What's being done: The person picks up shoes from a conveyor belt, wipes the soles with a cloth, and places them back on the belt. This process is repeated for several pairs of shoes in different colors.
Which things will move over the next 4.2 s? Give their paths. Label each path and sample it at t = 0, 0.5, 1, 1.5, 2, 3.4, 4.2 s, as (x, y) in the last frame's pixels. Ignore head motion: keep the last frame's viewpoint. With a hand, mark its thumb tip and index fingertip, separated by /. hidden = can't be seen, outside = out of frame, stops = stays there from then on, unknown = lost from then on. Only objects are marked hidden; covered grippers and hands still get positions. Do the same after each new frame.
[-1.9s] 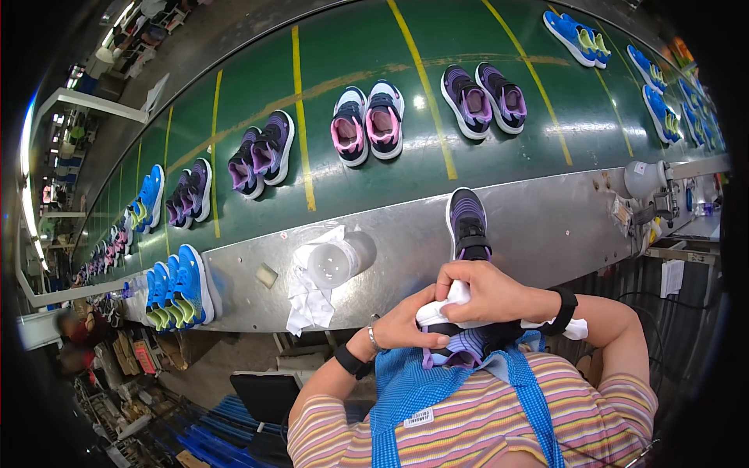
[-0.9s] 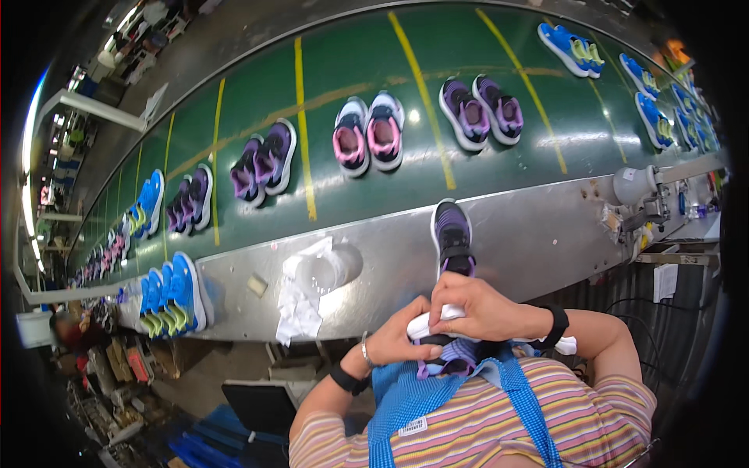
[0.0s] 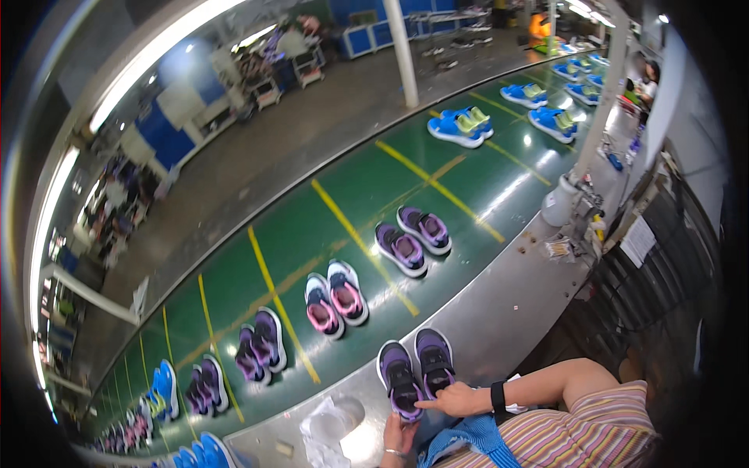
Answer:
black and purple sneaker: (399, 379) (443, 330) (468, 181) (460, 185) stops
black and purple sneaker: (435, 364) (481, 304) (490, 170) (485, 179) stops
black and purple sneaker: (400, 249) (400, 249) (397, 252) (363, 298) (385, 377) (388, 417) outside
black and purple sneaker: (424, 229) (424, 229) (426, 226) (394, 268) (407, 363) (420, 372) (285, 447)
white wiping cloth: hidden hidden hidden (460, 348) (374, 429) hidden (348, 435)
left hand: (394, 412)/(402, 406) (438, 380)/(437, 374) (440, 264)/(431, 239) (413, 331)/(406, 311) (433, 411)/(428, 397) (385, 433)/(356, 411) outside
right hand: (441, 404)/(415, 404) (484, 340)/(472, 331) (493, 197)/(491, 198) (459, 340)/(452, 339) (461, 364)/(455, 355) (466, 386)/(461, 354) (348, 434)/(344, 429)

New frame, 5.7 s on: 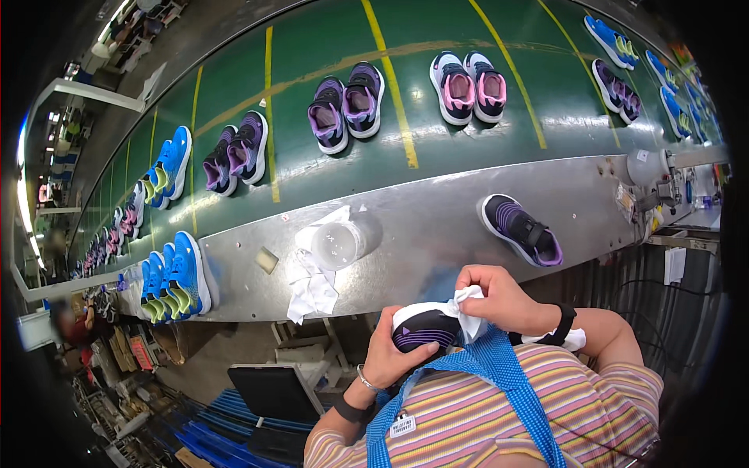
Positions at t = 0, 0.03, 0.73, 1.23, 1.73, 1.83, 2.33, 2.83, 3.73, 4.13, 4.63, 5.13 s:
black and purple sneaker: (426, 331) (426, 331) (417, 333) (408, 334) (378, 331) (369, 325) (383, 306) (378, 320) (443, 257) (446, 255) (440, 252) (433, 239)
black and purple sneaker: (521, 230) (521, 230) (521, 230) (521, 230) (521, 230) (521, 230) (521, 230) (521, 230) (514, 239) (506, 248) (495, 251) (490, 243)
white wiping cloth: (469, 309) (469, 307) (460, 310) (445, 315) (419, 294) (426, 305) (389, 267) (378, 237) (364, 247) stops
left hand: (434, 345)/(410, 312) (434, 345)/(409, 312) (425, 350)/(397, 318) (417, 351)/(388, 320) (380, 330)/(366, 297) (352, 314)/(358, 289) (354, 279)/(380, 277) (342, 306)/(365, 298) (441, 265)/(429, 236) (449, 274)/(432, 229) (442, 273)/(427, 225) (429, 238)/(426, 220)
right hand: (452, 310)/(454, 303) (453, 309)/(456, 302) (448, 311)/(448, 306) (436, 316)/(434, 310) (419, 307)/(415, 299) (423, 308)/(420, 301) (405, 277)/(387, 277) (388, 241)/(388, 221) (509, 259)/(506, 235) (504, 264)/(500, 235) (501, 264)/(502, 231) (506, 258)/(507, 226)

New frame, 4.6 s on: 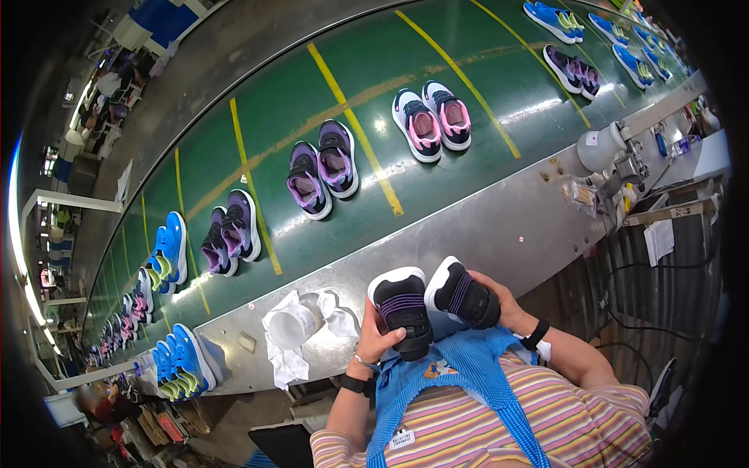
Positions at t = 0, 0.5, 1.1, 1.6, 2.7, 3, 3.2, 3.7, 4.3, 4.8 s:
black and purple sneaker: (401, 310) (400, 295) (315, 412) (299, 429) (289, 422) (283, 422) (280, 420) (275, 421) (260, 426) (264, 380)
black and purple sneaker: (462, 294) (460, 283) (411, 281) stops
white wiping cloth: (337, 315) (337, 315) (337, 315) (330, 348) (313, 391) (302, 395) (295, 396) (282, 402) (278, 403) (274, 347)
left hand: (405, 330)/(386, 286) (393, 296)/(393, 277) (296, 412)/(315, 373) (320, 417)/(316, 379) (327, 419)/(306, 381) (320, 420)/(302, 383) (314, 420)/(298, 383) (311, 424)/(293, 387) (284, 439)/(281, 395) (233, 373)/(269, 335)
right hand: (472, 304)/(467, 271) (473, 299)/(468, 267) (355, 316)/(348, 306) (322, 343)/(323, 340) (308, 394)/(304, 388) (301, 395)/(295, 389) (294, 395)/(294, 389) (287, 395)/(285, 389) (286, 402)/(285, 397) (303, 357)/(303, 319)

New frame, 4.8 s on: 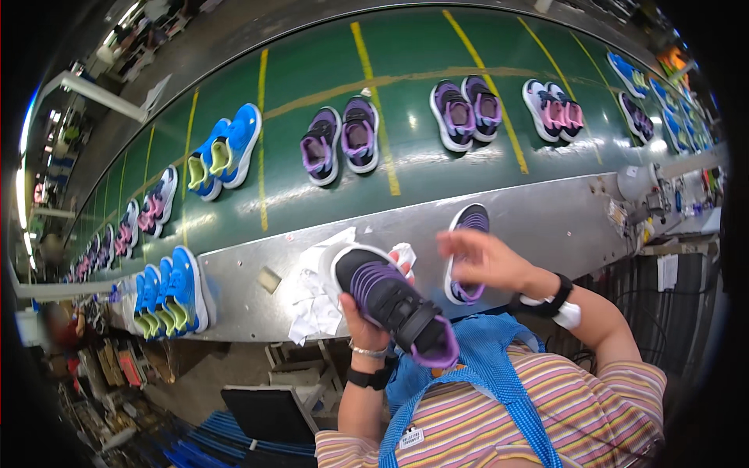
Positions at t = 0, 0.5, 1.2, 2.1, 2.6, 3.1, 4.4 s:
black and purple sneaker: (393, 304) (455, 253) (456, 243) (448, 242) (534, 115) (516, 42) (516, 42)
black and purple sneaker: (467, 252) (523, 254) (515, 248) (508, 242) (566, 122) (535, 39) (540, 49)
black and purple sneaker: (452, 116) (452, 116) (452, 116) (452, 116) (452, 116) (452, 114) (181, 296)
black and purple sneaker: (482, 108) (482, 108) (482, 108) (482, 108) (482, 108) (484, 112) (206, 283)
white, navy and pink sneaker: (543, 110) (543, 110) (543, 110) (543, 110) (543, 110) (543, 110) (423, 217)
white, navy and pink sneaker: (566, 112) (566, 112) (566, 112) (566, 112) (566, 112) (566, 112) (477, 209)
left hand: (333, 295)/(381, 256) (444, 281)/(430, 252) (439, 259)/(449, 259) (449, 275)/(432, 254) (463, 215)/(452, 197) (488, 158)/(484, 139) (220, 323)/(208, 312)
right hand: (452, 277)/(439, 240) (535, 262)/(525, 254) (534, 254)/(518, 251) (487, 296)/(490, 269) (556, 159)/(550, 141) (541, 63)/(538, 47) (466, 274)/(462, 252)

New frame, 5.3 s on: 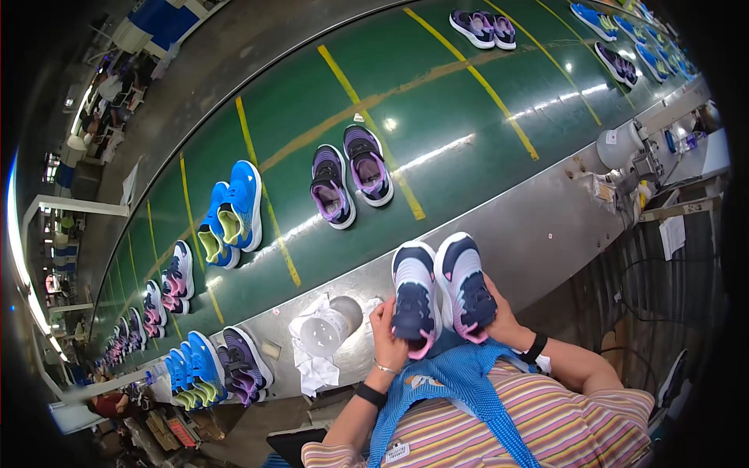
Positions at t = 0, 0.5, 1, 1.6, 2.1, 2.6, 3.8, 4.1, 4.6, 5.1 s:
white, navy and pink sneaker: (414, 298) (418, 302) (416, 296) (409, 292) (410, 294) (422, 388) (389, 395) stops
white, navy and pink sneaker: (465, 287) (477, 280) (469, 275) (482, 262) (484, 264) (479, 265) (472, 276) stops
white wiping cloth: (372, 314) (372, 314) (372, 314) (372, 314) (372, 314) (372, 314) (405, 382) (378, 374) (380, 378) (382, 381)
left hand: (402, 325)/(392, 297) (416, 318)/(394, 291) (399, 302)/(407, 287) (420, 320)/(386, 284) (420, 320)/(389, 286) (411, 428)/(395, 374) (377, 407)/(363, 385) (381, 404)/(364, 384) (380, 405)/(363, 386) (377, 408)/(360, 390)
right hand: (471, 313)/(481, 269) (483, 307)/(480, 260) (477, 291)/(465, 279) (496, 283)/(493, 238) (500, 293)/(506, 239) (481, 281)/(468, 264) (414, 391)/(421, 386) (389, 392)/(392, 383) stops

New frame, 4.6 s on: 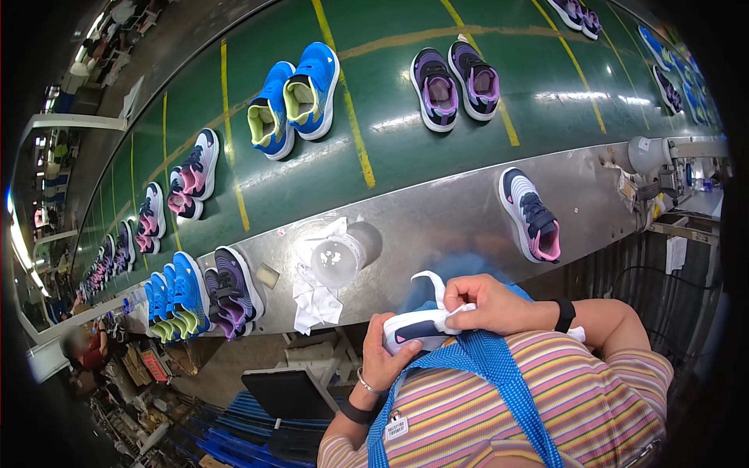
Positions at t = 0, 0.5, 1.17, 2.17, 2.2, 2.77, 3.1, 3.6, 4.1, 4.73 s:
white, navy and pink sneaker: (418, 332) (414, 334) (410, 340) (375, 321) (374, 316) (458, 231) (465, 221) (483, 206) (505, 199) (538, 183)
white, navy and pink sneaker: (529, 215) (529, 215) (529, 215) (529, 215) (529, 215) (514, 216) (506, 197) (522, 182) (536, 238) (541, 243)
white wiping cloth: (446, 303) (449, 306) (445, 321) (397, 260) (401, 255) (422, 241) stops
left hand: (417, 342)/(397, 320) (414, 345)/(393, 324) (411, 351)/(389, 330) (355, 316)/(347, 286) (353, 310)/(347, 279) (435, 200)/(450, 212) (444, 194)/(451, 197) (458, 183)/(469, 188) (475, 173)/(511, 191) (468, 181)/(472, 175)
right hand: (446, 324)/(453, 315) (444, 324)/(453, 317) (438, 333)/(446, 325) (396, 257)/(391, 244) (396, 259)/(390, 243) (531, 230)/(529, 201) (524, 225)/(518, 192) (525, 245)/(519, 227) (530, 234)/(516, 212) (591, 194)/(562, 186)

